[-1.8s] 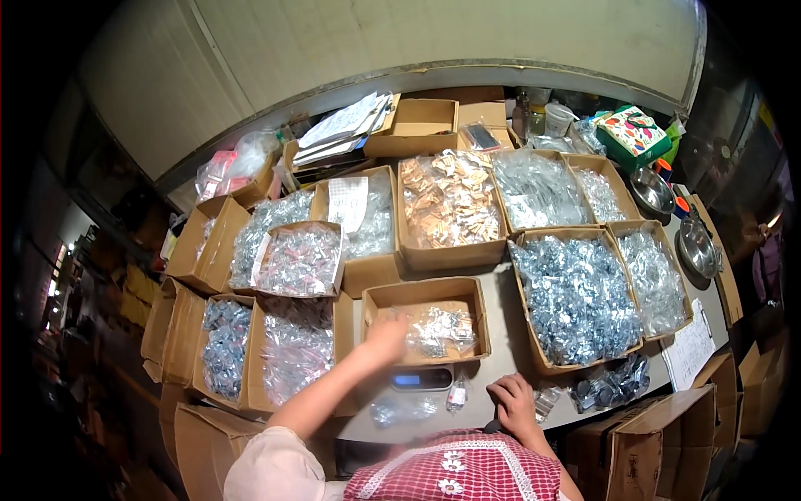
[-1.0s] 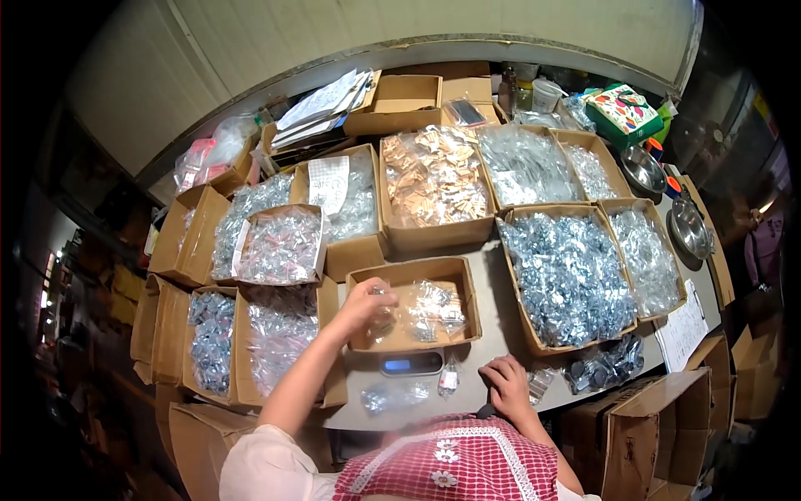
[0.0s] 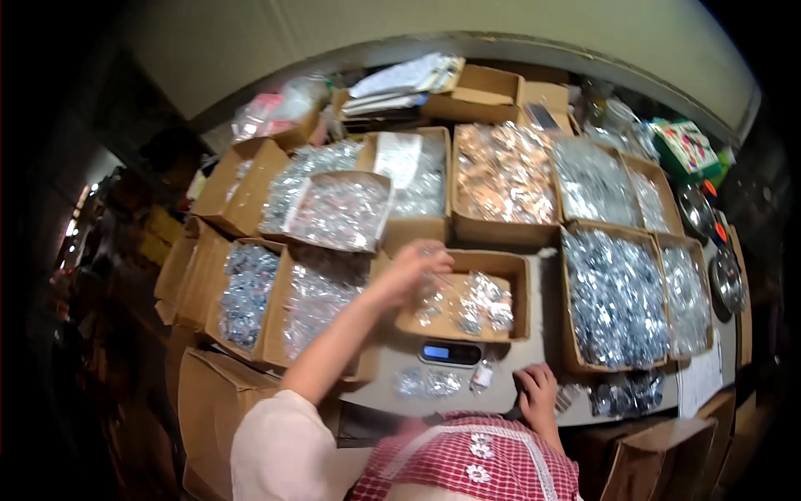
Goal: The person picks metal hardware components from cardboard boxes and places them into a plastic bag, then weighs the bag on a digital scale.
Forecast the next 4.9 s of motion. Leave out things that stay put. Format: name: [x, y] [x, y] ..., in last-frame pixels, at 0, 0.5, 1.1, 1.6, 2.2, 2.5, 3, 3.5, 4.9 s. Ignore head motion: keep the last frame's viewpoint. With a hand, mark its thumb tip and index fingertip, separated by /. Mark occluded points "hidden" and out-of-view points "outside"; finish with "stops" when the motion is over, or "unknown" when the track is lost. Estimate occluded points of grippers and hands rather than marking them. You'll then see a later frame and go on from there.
bunch of small bags with copper and silver parts: [442, 383] [442, 383] [442, 383] [442, 385] [442, 386] [450, 386] [397, 399] [431, 315] [434, 363]
left hand: [444, 255]/[442, 248] [447, 275]/[442, 263] [489, 385]/[493, 369] [481, 373]/[497, 345] [434, 399]/[445, 371] [447, 394]/[451, 377] [392, 375]/[411, 386] [441, 309]/[441, 302] [446, 360]/[446, 348]
right hand: [527, 391]/[521, 374] [528, 393]/[523, 379] [524, 394]/[519, 376] [528, 397]/[522, 378] [527, 393]/[521, 375] [528, 395]/[522, 377] [529, 392]/[522, 376] [530, 376]/[522, 363] [493, 300]/[497, 305]

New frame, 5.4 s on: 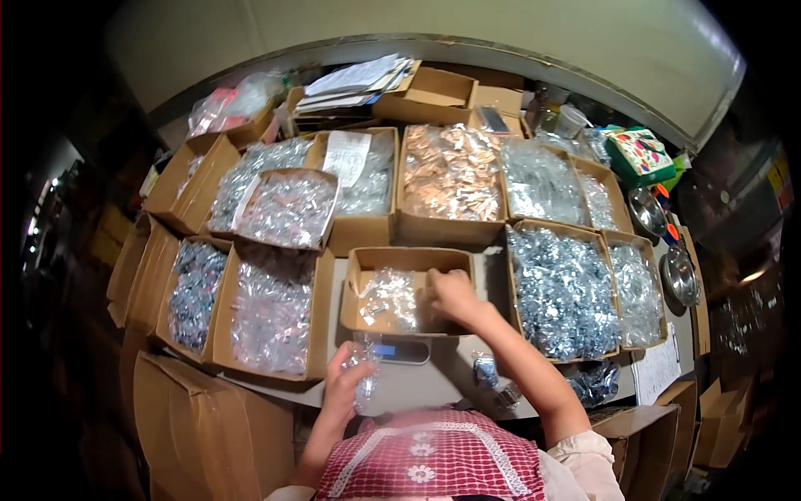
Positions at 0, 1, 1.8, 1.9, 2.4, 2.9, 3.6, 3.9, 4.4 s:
bunch of small bags with copper and silver parts: [363, 372] [367, 386] [373, 388] [366, 387] [354, 396] [357, 389] [385, 394] [354, 397] [364, 384]
left hand: [372, 367]/[368, 356] [370, 377]/[375, 369] [367, 377]/[373, 365] [359, 381]/[368, 372] [341, 384]/[351, 385] [335, 364]/[361, 362] [375, 387]/[388, 375] [345, 403]/[348, 382] [358, 374]/[373, 359]
right hand: [430, 295]/[435, 285] [403, 300]/[405, 285] [399, 381]/[384, 360] [413, 367]/[401, 350] [415, 310]/[413, 298] [370, 305]/[373, 303] [412, 386]/[418, 379] [458, 326]/[461, 324] [398, 316]/[400, 301]

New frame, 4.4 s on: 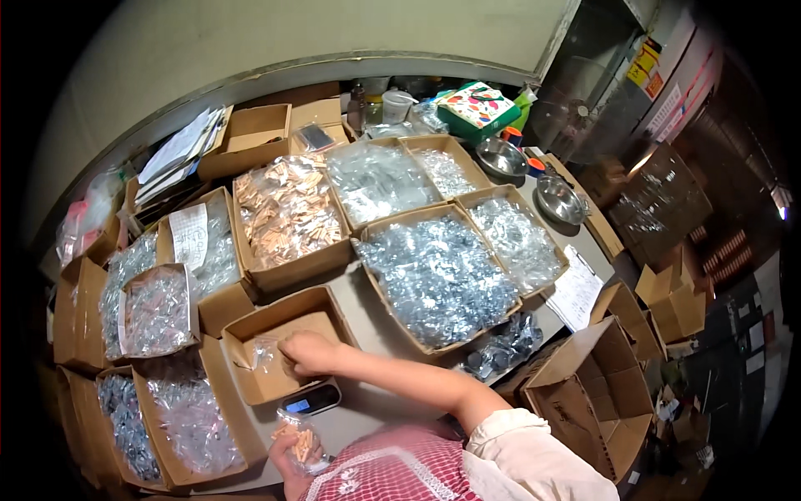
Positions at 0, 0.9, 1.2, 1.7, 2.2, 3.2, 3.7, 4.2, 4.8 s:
bunch of small bags with copper and silver parts: [300, 445] [300, 466] [297, 468] [301, 449] [296, 493] outside [202, 495] outside [211, 487]
small bag of bluish silver parts: [289, 441] [289, 441] [291, 442] [295, 439] [283, 474] outside [194, 478] [203, 486] [200, 467]
clear bag of dark metal bars: [423, 393] [423, 393] [423, 393] [423, 393] [438, 391] [393, 390] [386, 402] stops
small bag of shiny blue discs: [392, 384] [392, 384] [392, 384] [392, 384] [392, 384] [386, 370] [374, 372] stops
small clear bag of silver screws: [329, 354] [329, 354] [329, 354] [329, 354] [329, 354] [329, 354] [329, 354] [309, 351] [268, 355]
left hand: [290, 438]/[295, 418] [302, 463]/[302, 442] [297, 461]/[283, 442] [309, 451]/[288, 442] outside/[271, 468] outside [177, 486]/[192, 484] outside/[194, 478] [195, 487]/[192, 454]
right hand: [297, 368]/[291, 353] [332, 461]/[322, 463] [364, 399]/[355, 386] [381, 401]/[376, 401] [453, 379]/[446, 378] [399, 399]/[400, 370] [374, 352]/[365, 342] [309, 354]/[315, 346] [276, 354]/[260, 334]

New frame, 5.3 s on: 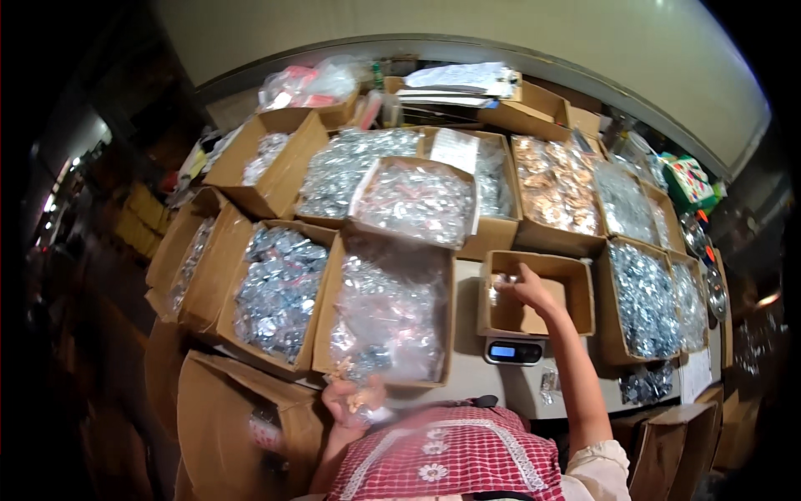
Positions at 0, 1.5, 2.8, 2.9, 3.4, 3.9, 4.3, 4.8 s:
bunch of small bags with copper and silver parts: [360, 393] [381, 388] [355, 394] [354, 392] [358, 388] [365, 393] [370, 395] [356, 388]
small clear bag of silver screws: [504, 286] [492, 349] [451, 375] [459, 384] [491, 399] [515, 407] [530, 413] [547, 418]
small clear bag of silver hardware: [499, 288] [490, 349] [452, 374] [460, 384] [493, 398] hidden hidden hidden
left hand: [346, 384]/[362, 358] [390, 380]/[386, 398] [342, 390]/[355, 359] [341, 388]/[351, 352] [341, 386]/[360, 353] [351, 389]/[363, 353] [354, 384]/[369, 351] [343, 383]/[357, 350]
right hand: [497, 284]/[512, 271] [469, 338]/[459, 330] [471, 354]/[441, 340] [490, 371]/[456, 352] [527, 399]/[496, 372] [540, 415]/[545, 416] [547, 399]/[551, 402] [549, 399]/[545, 398]

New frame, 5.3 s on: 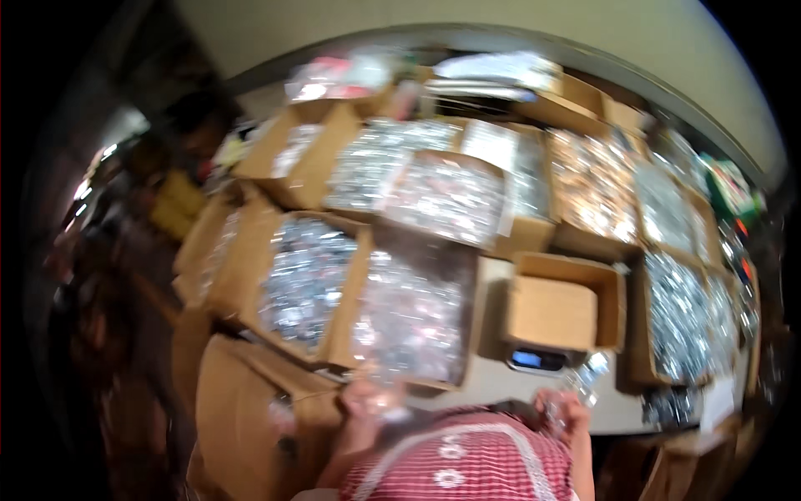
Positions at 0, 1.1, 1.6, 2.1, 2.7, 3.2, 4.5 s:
bunch of small bags with copper and silver parts: [379, 395] [409, 379] [405, 377] [410, 369] [375, 389] [368, 387] [425, 385]
small bag of bluish silver parts: hidden [423, 356] [418, 354] [423, 350] [400, 353] [379, 356] [442, 360]
clear bag of dark metal bars: [569, 392] [583, 380] hidden hidden [595, 372] [601, 367] [643, 392]
small bag of shiny blue discs: [592, 368] [592, 368] hidden hidden [591, 356] [584, 371] [616, 387]
small clear bag of silver screws: [553, 415] hidden hidden hidden [605, 397] hidden [606, 424]
left hand: [363, 388]/[384, 367] [392, 391]/[402, 378] [390, 379]/[408, 356] [394, 370]/[410, 346] [362, 385]/[369, 354] [352, 380]/[366, 347] [404, 385]/[436, 367]
right hand: [568, 409]/[548, 411] [572, 384]/[584, 374] [578, 383]/[575, 377] [555, 349]/[547, 342] [609, 372]/[604, 368] [587, 370]/[605, 371] [623, 391]/[615, 377]

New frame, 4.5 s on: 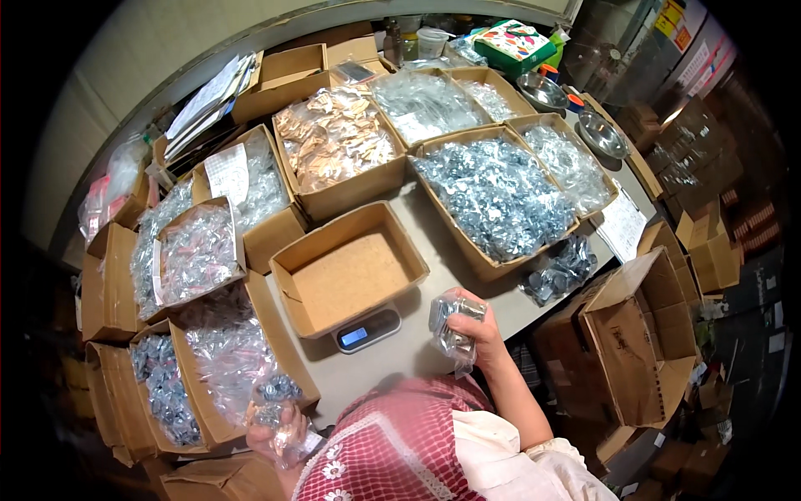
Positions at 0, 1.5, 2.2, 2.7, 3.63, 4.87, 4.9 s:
bunch of small bags with copper and silver parts: [280, 418] [282, 416] [282, 416] [283, 415] [284, 414] [327, 399] [328, 399]
small bag of bluish silver parts: [278, 390] [279, 389] [278, 388] [279, 387] [279, 388] [333, 383] [335, 384]
clear bag of dark metal bars: [462, 313] [447, 311] [440, 306] [440, 305] [432, 310] [449, 313] [450, 313]
small bag of shiny blue discs: [442, 317] [415, 328] stops
left hand: [264, 429]/[278, 398] [260, 422]/[260, 385] [261, 424]/[259, 388] [262, 425]/[262, 386] [261, 422]/[261, 385] [334, 410]/[318, 391] [337, 410]/[320, 392]
right hand: [452, 318]/[442, 305] [431, 328]/[431, 290] [439, 313]/[426, 291] [441, 313]/[427, 293] [443, 311]/[431, 303] [460, 308]/[449, 303] [462, 308]/[450, 303]

